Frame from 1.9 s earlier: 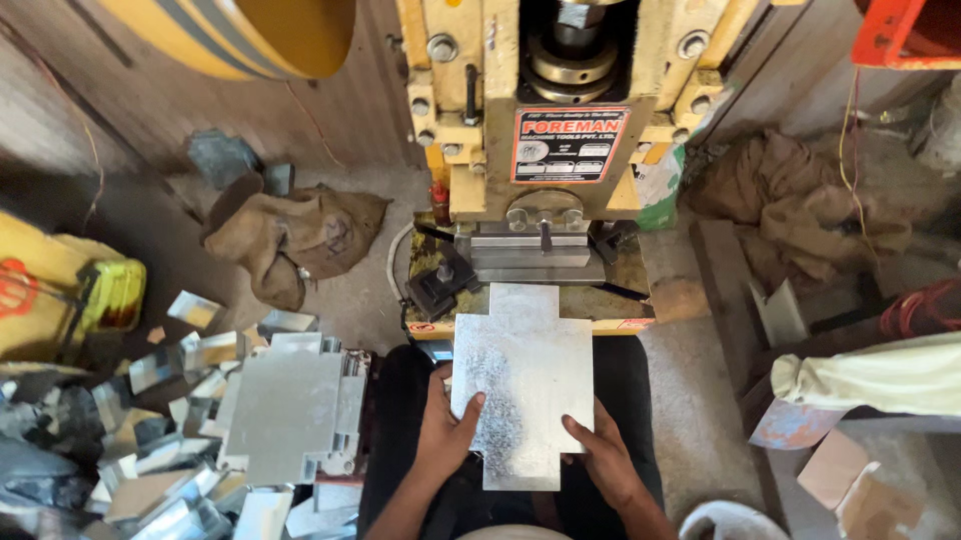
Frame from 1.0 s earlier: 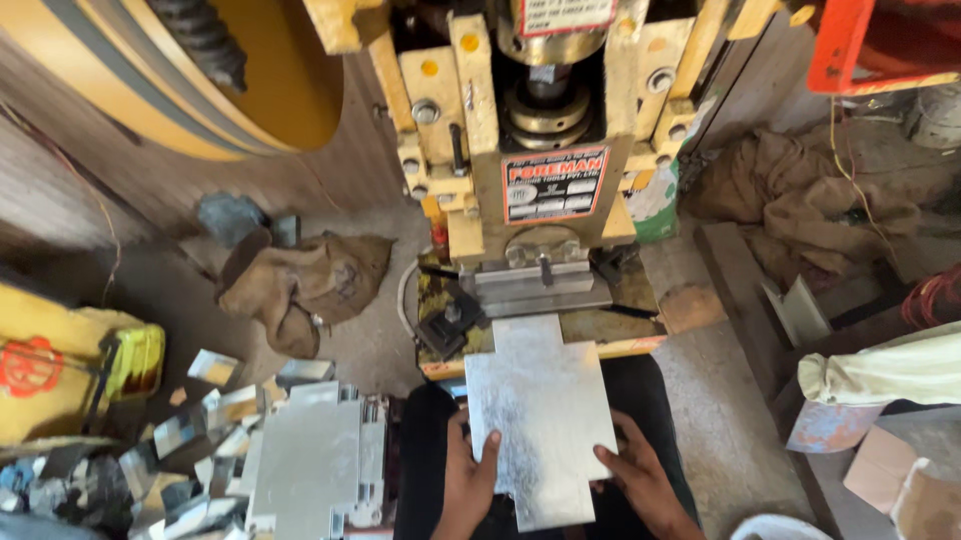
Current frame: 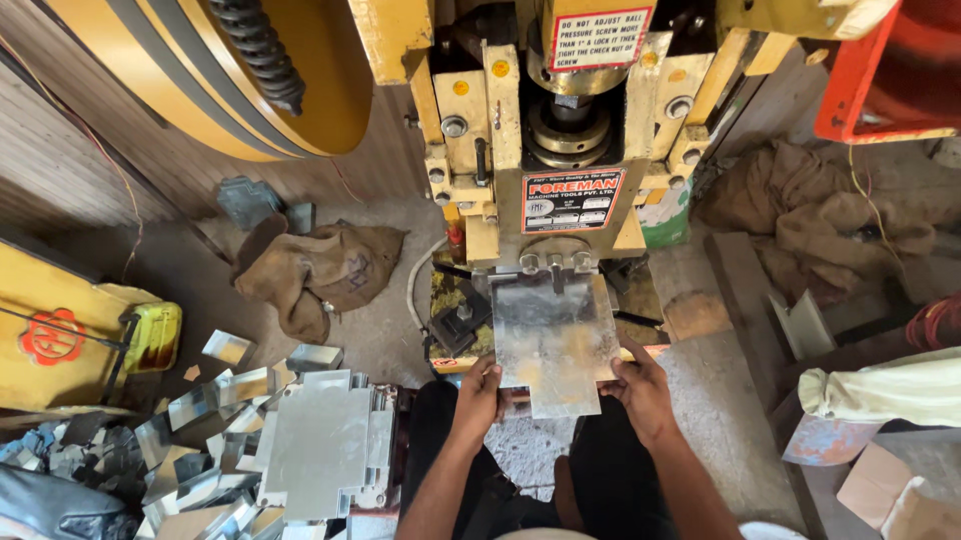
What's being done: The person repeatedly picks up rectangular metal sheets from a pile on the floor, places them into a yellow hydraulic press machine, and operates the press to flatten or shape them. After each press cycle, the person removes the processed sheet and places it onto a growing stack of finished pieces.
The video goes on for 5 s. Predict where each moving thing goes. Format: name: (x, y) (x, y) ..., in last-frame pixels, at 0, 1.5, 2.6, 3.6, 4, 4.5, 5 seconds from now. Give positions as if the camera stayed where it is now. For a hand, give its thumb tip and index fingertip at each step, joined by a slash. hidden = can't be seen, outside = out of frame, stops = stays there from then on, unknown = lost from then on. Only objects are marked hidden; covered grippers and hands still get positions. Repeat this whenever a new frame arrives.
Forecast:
notched silver metal sheet: (554, 336) (556, 351) (548, 339) (552, 333) (548, 332) (550, 317) (554, 362)
left hand: (498, 367)/(507, 359) (528, 376)/(523, 355) (461, 366)/(490, 362) (511, 372)/(498, 347) (505, 396)/(518, 379) (555, 325)/(569, 349) (481, 356)/(513, 363)
right hand: (615, 361)/(614, 334) (648, 418)/(635, 418) (631, 338)/(604, 332) (571, 375)/(562, 369) (566, 371)/(561, 370) (617, 357)/(580, 362) (602, 354)/(605, 331)

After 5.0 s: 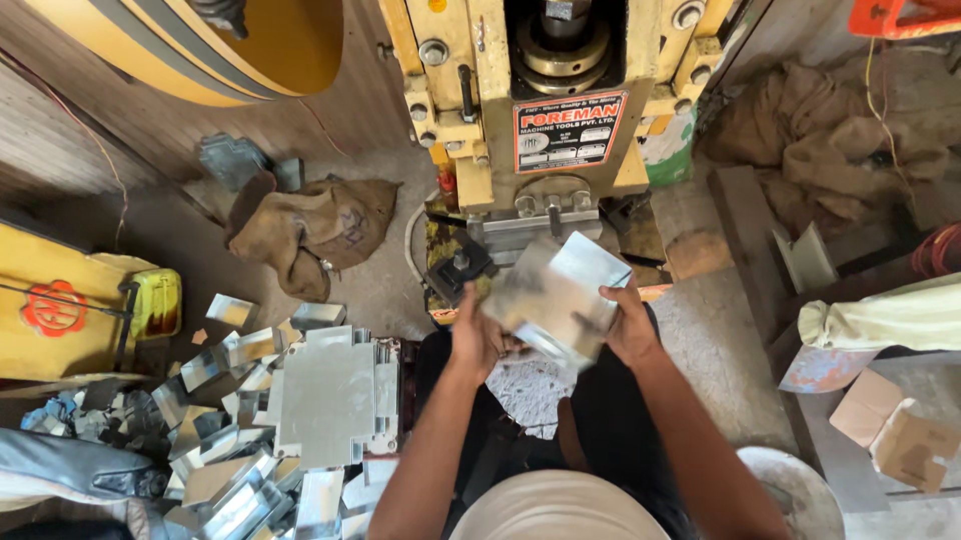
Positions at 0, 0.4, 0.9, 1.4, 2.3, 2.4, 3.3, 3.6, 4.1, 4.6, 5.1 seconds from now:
notched silver metal sheet: (556, 299) (548, 248) (557, 240) (548, 288) hidden hidden hidden hidden hidden hidden hidden
notched silver metal sheet: (327, 396) (327, 396) (327, 396) (327, 396) (305, 393) (303, 399) (563, 303) (558, 297) (560, 291) (586, 263) (584, 300)
left hand: (481, 296)/(514, 302) (516, 292)/(484, 260) (516, 273)/(483, 261) (509, 352)/(492, 319) (303, 402)/(235, 409) (284, 396)/(232, 411) (509, 334)/(505, 314) (514, 344)/(514, 340) (482, 314)/(508, 318) (496, 319)/(535, 304) (541, 337)/(536, 306)
right hand: (605, 287)/(607, 265) (574, 280)/(609, 239) (584, 267)/(621, 230) (610, 276)/(597, 264) (546, 368)/(532, 370) (564, 369)/(551, 371) (610, 339)/(617, 318) (622, 318)/(638, 285) (657, 283)/(616, 291) (652, 261)/(641, 252) (657, 339)/(672, 307)

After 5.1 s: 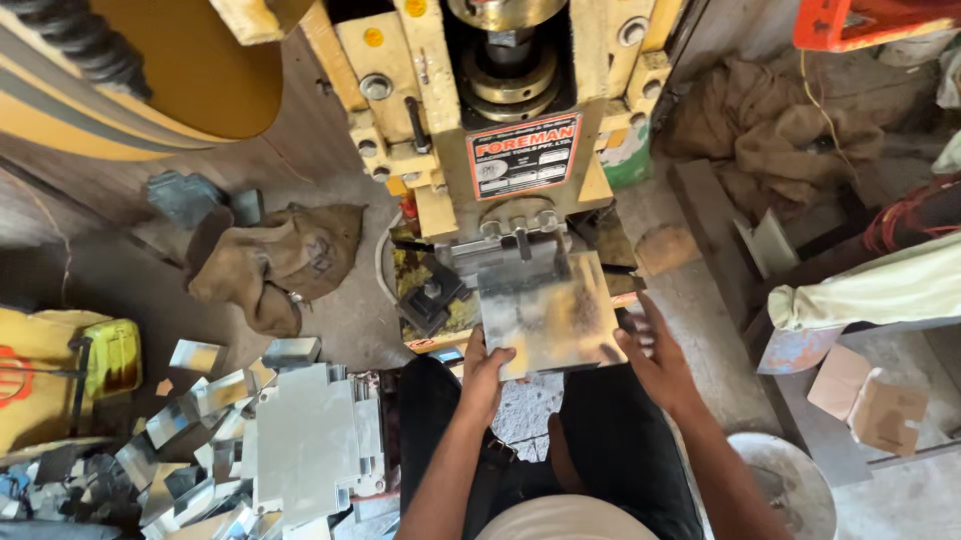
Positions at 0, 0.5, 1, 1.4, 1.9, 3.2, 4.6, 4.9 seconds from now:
notched silver metal sheet: (548, 312) (517, 305) (529, 269) (538, 287) (517, 296) (532, 296) (527, 332) (432, 434)
left hand: (510, 354)/(503, 323) (474, 363)/(479, 356) (429, 350)/(471, 341) (472, 340)/(509, 342) (488, 337)/(478, 318) (450, 329)/(474, 310) (508, 407)/(493, 380) (453, 414)/(444, 405)
right hand: (623, 343)/(633, 309) (583, 322)/(579, 295) (636, 289)/(591, 281) (597, 287)/(587, 273) (549, 335)/(543, 331) (574, 299)/(585, 272) (584, 314)/(588, 303) (484, 411)/(470, 385)

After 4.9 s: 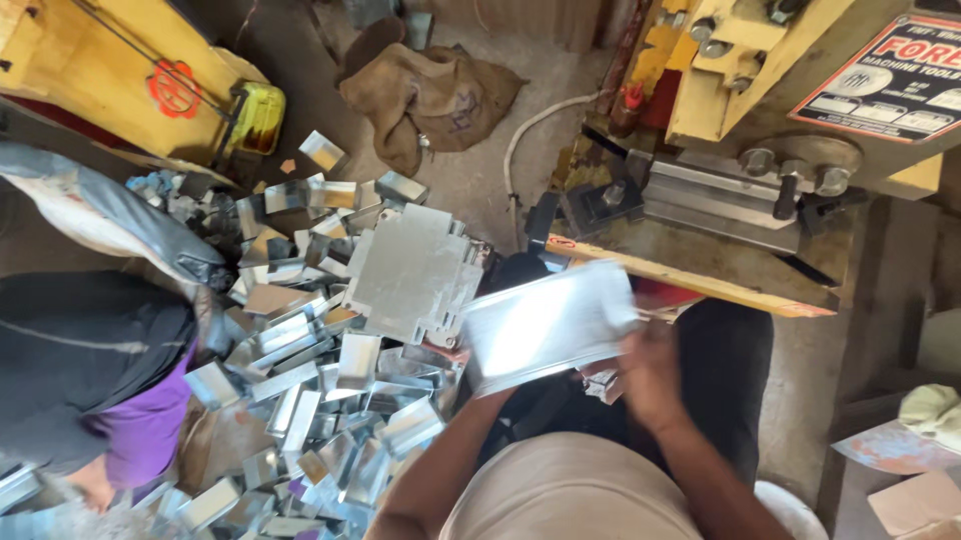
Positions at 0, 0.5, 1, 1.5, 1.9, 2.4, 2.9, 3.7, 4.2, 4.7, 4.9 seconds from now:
notched silver metal sheet: (408, 273) (398, 260) (407, 243) (682, 308) (714, 284) (723, 268) (762, 269) (725, 273) (721, 277) (723, 267) (732, 265)
left hand: (556, 321)/(549, 309) (409, 269)/(357, 248) (387, 250)/(380, 247) (617, 271)/(619, 270) (633, 298)/(641, 284) (611, 252)/(631, 277) (636, 298)/(674, 295) (643, 276)/(650, 280) (632, 292)/(639, 284) (641, 291)/(648, 274) (637, 276)/(649, 274)
right hand: (625, 336)/(614, 305) (635, 349)/(616, 341) (703, 364)/(684, 357) (728, 378)/(728, 341) (772, 337)/(779, 310) (829, 307)/(789, 291) (766, 342)/(758, 310) (784, 345)/(785, 319) (781, 332)/(783, 314) (817, 336)/(782, 308) (833, 337)/(788, 305)

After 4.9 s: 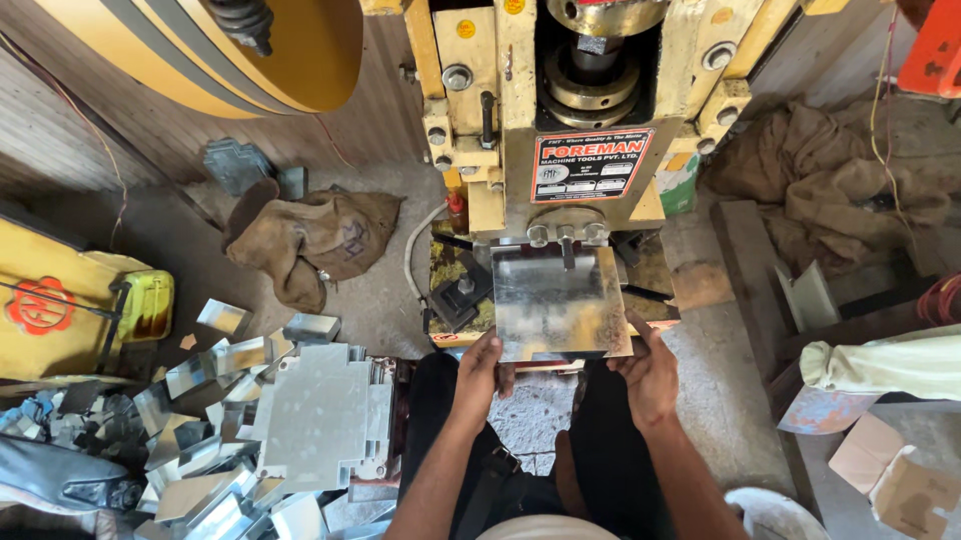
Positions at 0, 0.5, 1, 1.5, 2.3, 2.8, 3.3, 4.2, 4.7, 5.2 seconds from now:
notched silver metal sheet: (560, 303) (564, 285) (553, 301) (554, 294) (601, 337) (567, 290) (555, 274) (558, 332) outside hidden
notched silver metal sheet: (315, 417) (315, 417) (315, 417) (315, 417) (315, 417) (315, 417) (315, 417) (315, 417) (315, 417) (310, 397)
left hand: (497, 340)/(511, 332) (460, 335)/(509, 329) (518, 343)/(510, 323) (539, 378)/(550, 371) (562, 336)/(578, 358) (538, 345)/(502, 309) (512, 308)/(486, 284) (521, 395)/(506, 365) (391, 386)/(359, 374) (306, 404)/(240, 402)
right hand: (658, 331)/(624, 315) (653, 276)/(604, 288) (580, 354)/(567, 347) (577, 336)/(571, 336) (654, 316)/(610, 316) (594, 329)/(620, 279) (588, 305)/(620, 267) (621, 319)/(633, 310) (453, 491)/(432, 468) (479, 461)/(466, 445)

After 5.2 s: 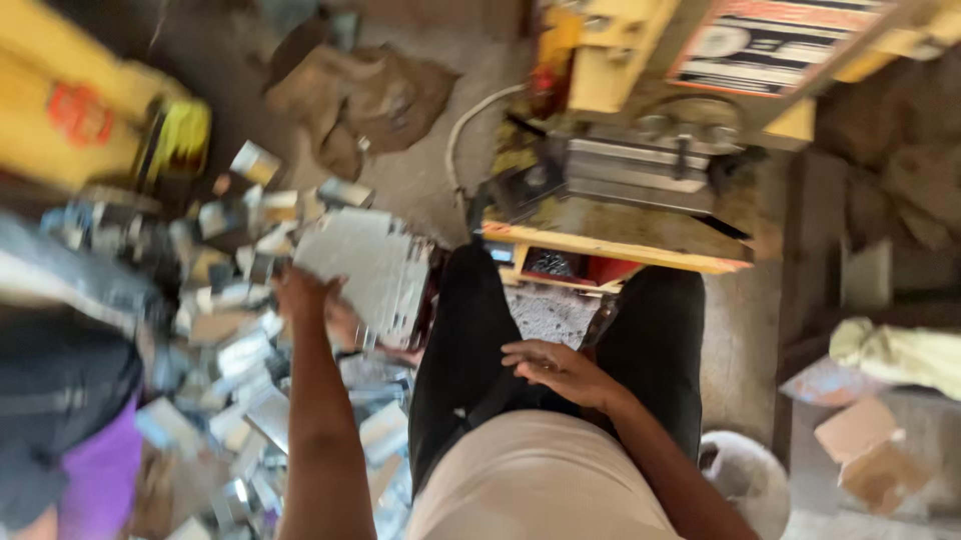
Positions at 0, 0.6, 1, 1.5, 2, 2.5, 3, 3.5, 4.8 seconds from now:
notched silver metal sheet: (354, 270) (448, 262) (614, 278) (637, 242) (640, 238) (648, 216) (647, 248) (644, 231) (648, 227)
left hand: (347, 277)/(283, 260) (404, 278)/(394, 282) (545, 260)/(549, 261) (573, 263)/(572, 247) (532, 237)/(564, 245) (545, 231)/(593, 247) (601, 272)/(596, 245) (572, 270)/(574, 273) (585, 258)/(583, 244)
right hand: (521, 367)/(508, 350) (578, 356)/(567, 333) (651, 335)/(668, 301) (689, 289)/(695, 268) (733, 282)/(697, 260) (713, 217)/(692, 209) (727, 342)/(706, 320) (694, 282)/(703, 254) (649, 279)/(636, 272)

